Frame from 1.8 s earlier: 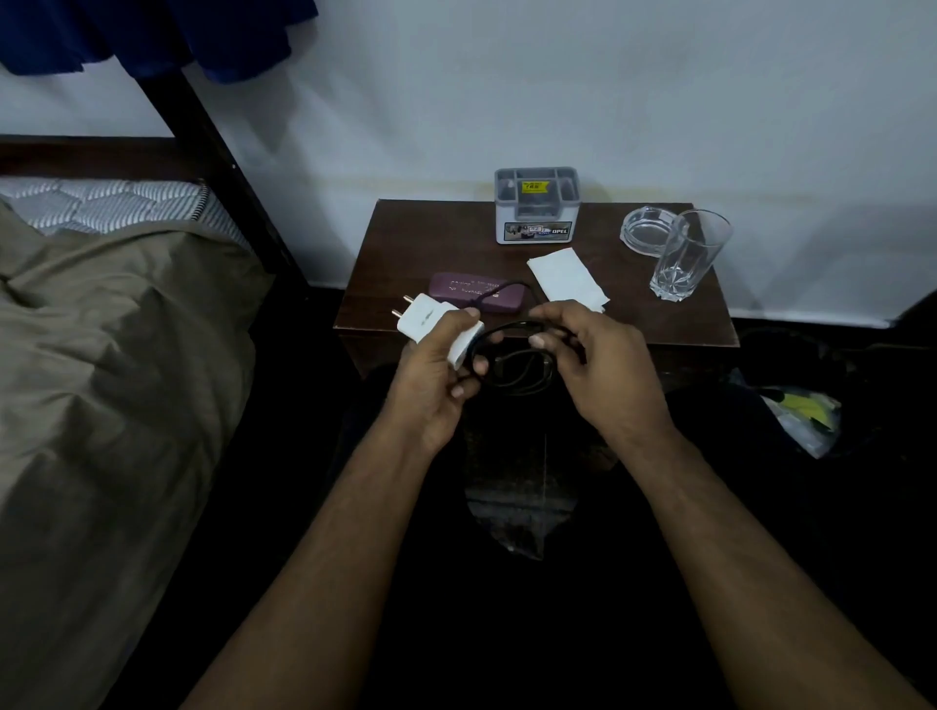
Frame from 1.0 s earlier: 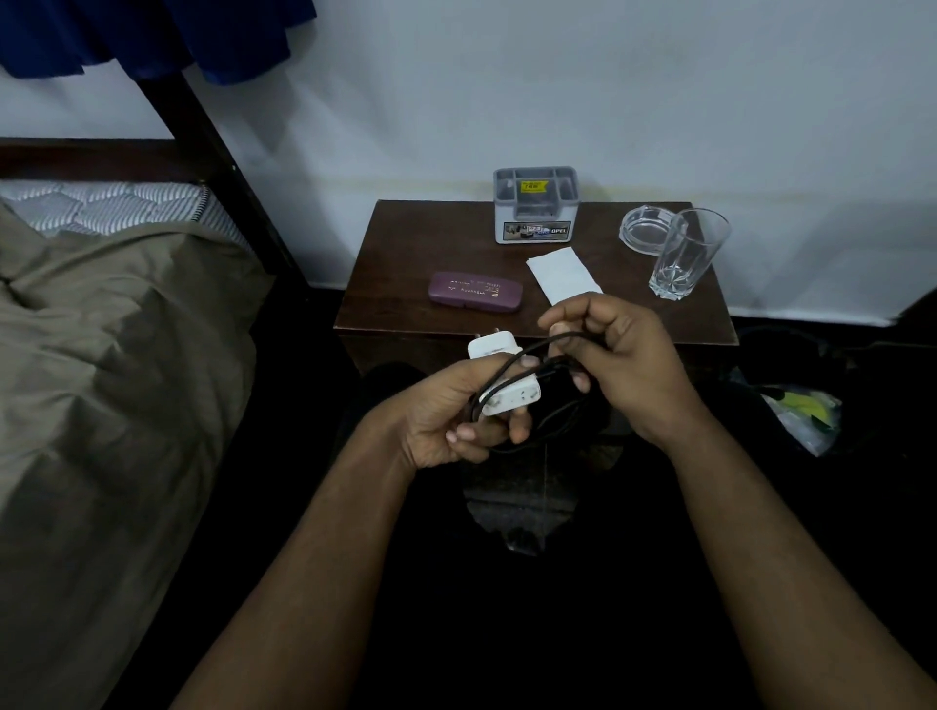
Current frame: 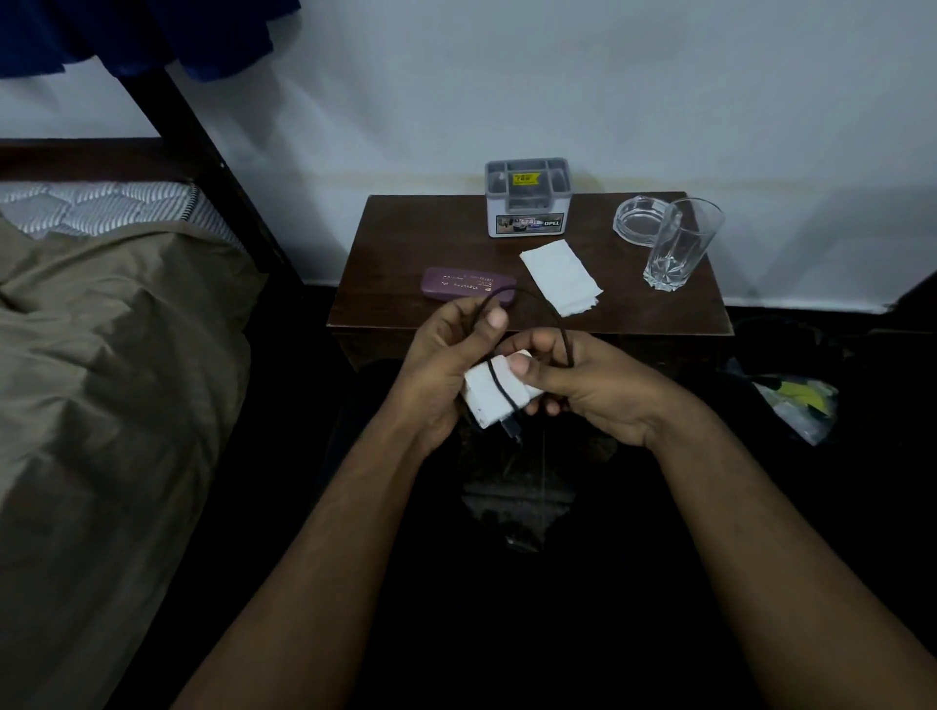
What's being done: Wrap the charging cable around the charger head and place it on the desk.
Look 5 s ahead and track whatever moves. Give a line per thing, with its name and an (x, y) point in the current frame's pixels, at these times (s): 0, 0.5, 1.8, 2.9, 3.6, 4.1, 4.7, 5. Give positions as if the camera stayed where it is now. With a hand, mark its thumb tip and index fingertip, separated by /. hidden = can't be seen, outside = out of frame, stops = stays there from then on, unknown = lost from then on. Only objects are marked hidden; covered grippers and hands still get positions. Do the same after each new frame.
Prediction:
white charger with black cable: (499, 389) (487, 326) (442, 299) (502, 375) (474, 364) (436, 305) (454, 309) (500, 393)
left hand: (502, 314)/(503, 308) (496, 307)/(501, 303) (408, 282)/(463, 309) (512, 334)/(519, 391) (490, 346)/(471, 355) (430, 287)/(434, 301) (433, 286)/(467, 298) (492, 344)/(494, 373)
right hand: (508, 363)/(495, 363) (511, 324)/(505, 306) (463, 364)/(454, 348) (508, 412)/(505, 402) (525, 337)/(549, 347) (496, 313)/(484, 344) (485, 379)/(504, 414) (514, 349)/(532, 373)

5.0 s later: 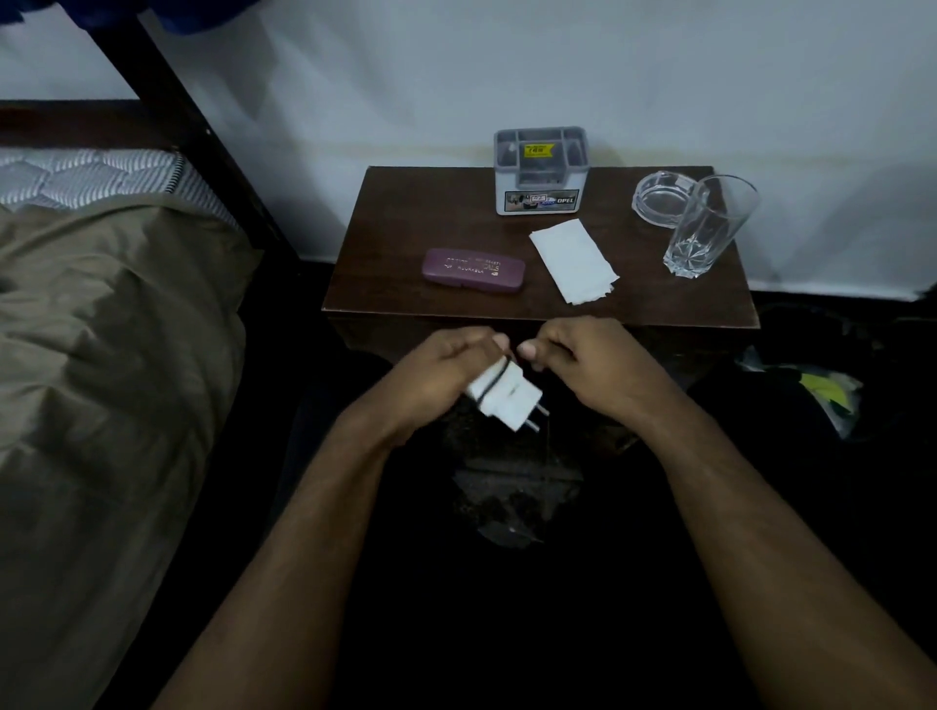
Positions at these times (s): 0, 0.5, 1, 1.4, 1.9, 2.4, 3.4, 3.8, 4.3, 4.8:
white charger with black cable: (505, 392) (492, 349) (466, 298) (471, 321) (510, 387) (465, 317) (427, 296) (506, 391) (480, 350) (483, 343)
left hand: (498, 340)/(500, 371) (490, 312)/(483, 329) (422, 277)/(447, 291) (450, 279)/(474, 322) (510, 339)/(508, 358) (430, 291)/(456, 309) (419, 273)/(425, 319) (527, 389)/(503, 384) (510, 357)/(492, 362) (510, 321)/(511, 302)
right hand: (522, 345)/(540, 370) (515, 319)/(509, 355) (495, 343)/(475, 376) (488, 376)/(485, 414) (531, 333)/(534, 358) (485, 335)/(473, 359) (495, 342)/(514, 382) (519, 346)/(538, 358) (502, 318)/(510, 345) (519, 301)/(487, 308)

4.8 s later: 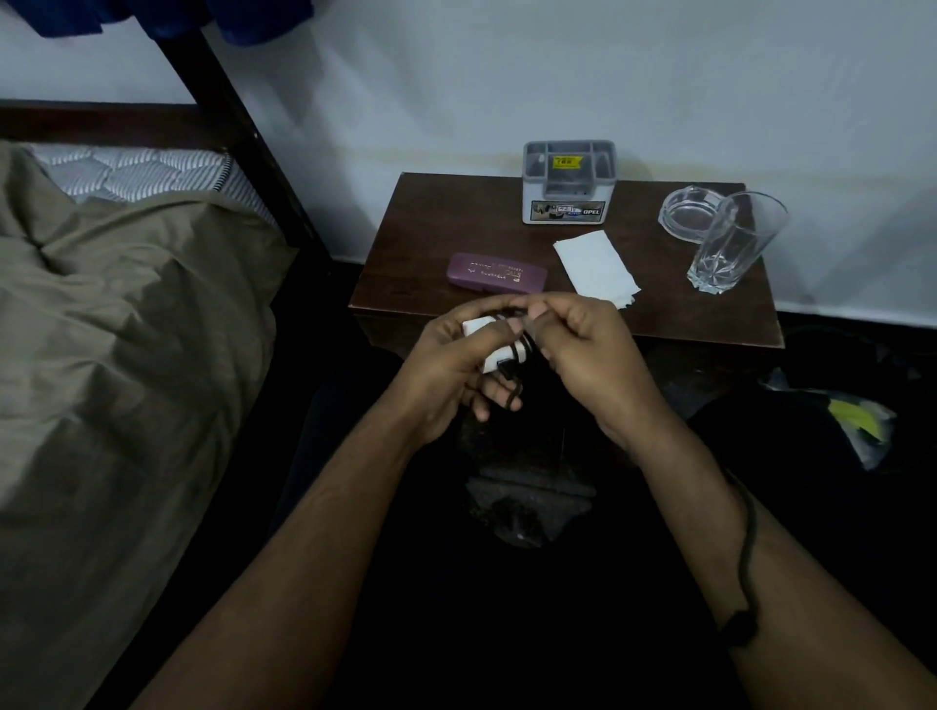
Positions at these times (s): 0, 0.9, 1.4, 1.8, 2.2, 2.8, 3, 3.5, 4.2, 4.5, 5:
white charger with black cable: (498, 344) (463, 310) (503, 355) (525, 384) (526, 354) (480, 327) (477, 321) (467, 317) (523, 423) (527, 408) (511, 365)
left hand: (525, 323)/(528, 306) (468, 276)/(482, 295) (521, 338)/(531, 331) (554, 407)/(541, 373) (562, 371)/(517, 330) (512, 312)/(505, 316) (503, 307)/(503, 312) (465, 281)/(490, 316) (554, 426)/(521, 431) (551, 427)/(530, 397) (540, 336)/(537, 356)
right hand: (535, 305)/(504, 310) (494, 361)/(481, 383) (514, 385)/(519, 388) (535, 334)/(540, 349) (544, 292)/(535, 326) (527, 305)/(505, 297) (527, 304)/(507, 290) (511, 336)/(487, 316) (550, 413)/(545, 406) (532, 367)/(534, 365) (525, 323)/(514, 293)

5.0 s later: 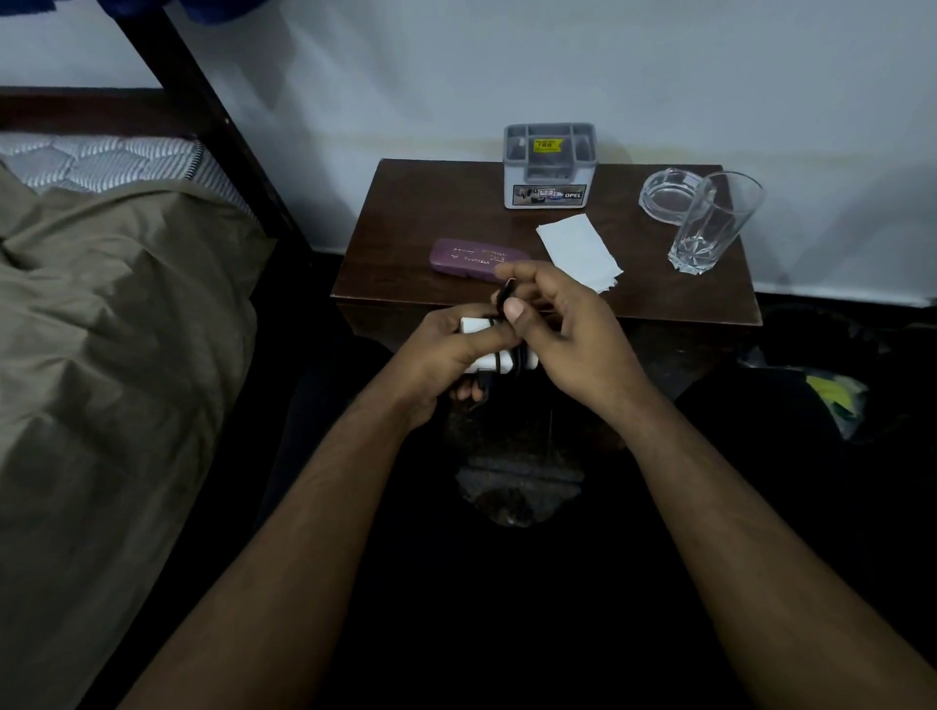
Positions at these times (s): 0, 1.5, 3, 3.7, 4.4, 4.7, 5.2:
white charger with black cable: (498, 347) (492, 330) (467, 316) (471, 328) (483, 323) (481, 327) (474, 327)
left hand: (526, 317)/(523, 338) (496, 331)/(514, 308) (475, 324)/(481, 312) (485, 327)/(479, 309) (495, 327)/(493, 307) (483, 315)/(484, 316) (482, 323)/(479, 314)
right hand: (510, 305)/(498, 275) (524, 317)/(517, 309) (507, 350)/(508, 339) (502, 311)/(487, 291) (509, 321)/(510, 305) (506, 320)/(510, 296) (508, 325)/(508, 304)

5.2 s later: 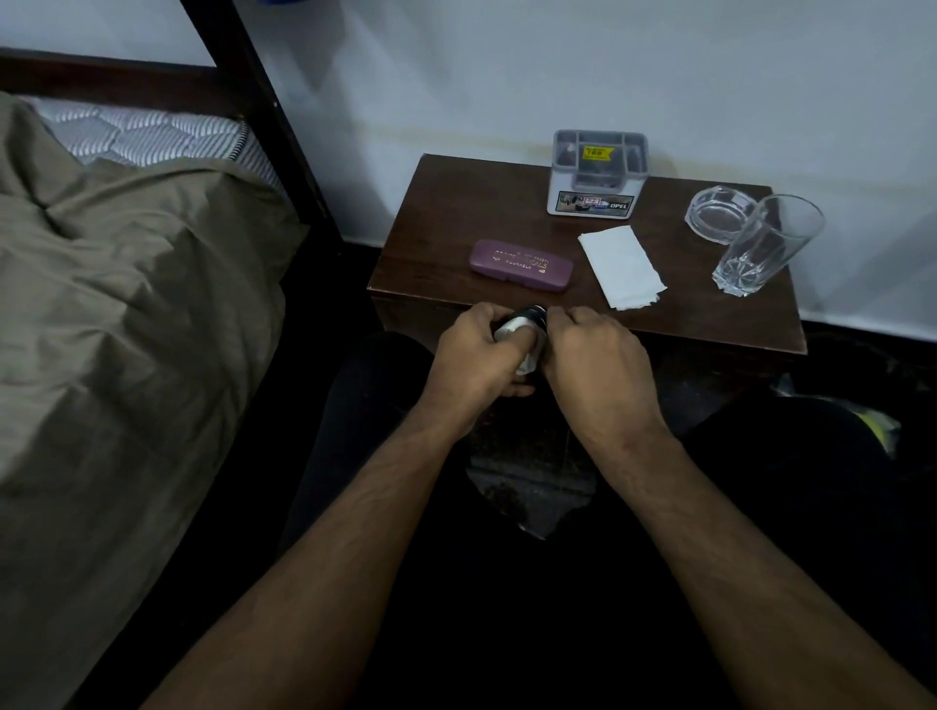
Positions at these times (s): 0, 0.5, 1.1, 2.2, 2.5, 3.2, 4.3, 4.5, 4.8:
white charger with black cable: (521, 334) (521, 329) (522, 328) (522, 330) (519, 337) (551, 338) (530, 252) (508, 211) (487, 188)
left hand: (533, 330)/(526, 321) (538, 331)/(527, 318) (533, 337)/(529, 308) (529, 325)/(525, 314) (525, 328)/(530, 317) (526, 309)/(544, 327) (507, 261)/(514, 249) (486, 226)/(491, 212) (476, 203)/(480, 198)
right hand: (559, 335)/(558, 313) (553, 328)/(546, 320) (551, 331)/(549, 324) (549, 340)/(554, 335) (552, 343)/(544, 319) (538, 342)/(549, 297) (526, 283)/(554, 233) (505, 242)/(530, 196) (487, 207)/(501, 177)

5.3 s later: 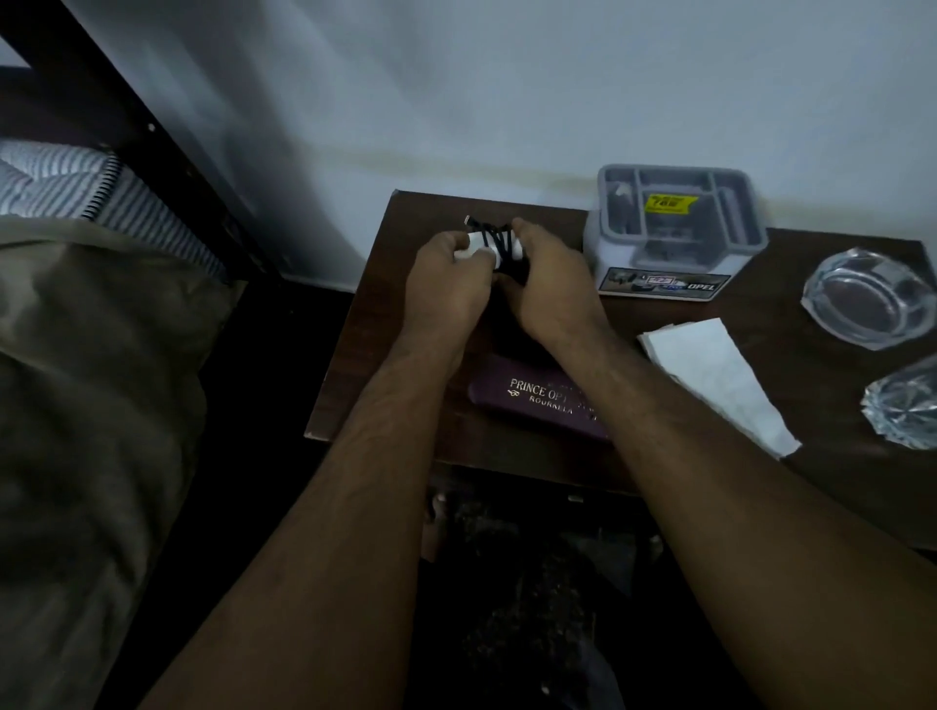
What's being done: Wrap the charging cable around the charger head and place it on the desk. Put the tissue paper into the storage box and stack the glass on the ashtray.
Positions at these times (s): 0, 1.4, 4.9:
white tissue paper: (720, 385) (720, 385) (642, 146)
left hand: (487, 254)/(476, 241) (654, 335)/(667, 334) unknown
right hand: (497, 278)/(514, 220) (722, 361)/(723, 341) (617, 185)/(679, 120)

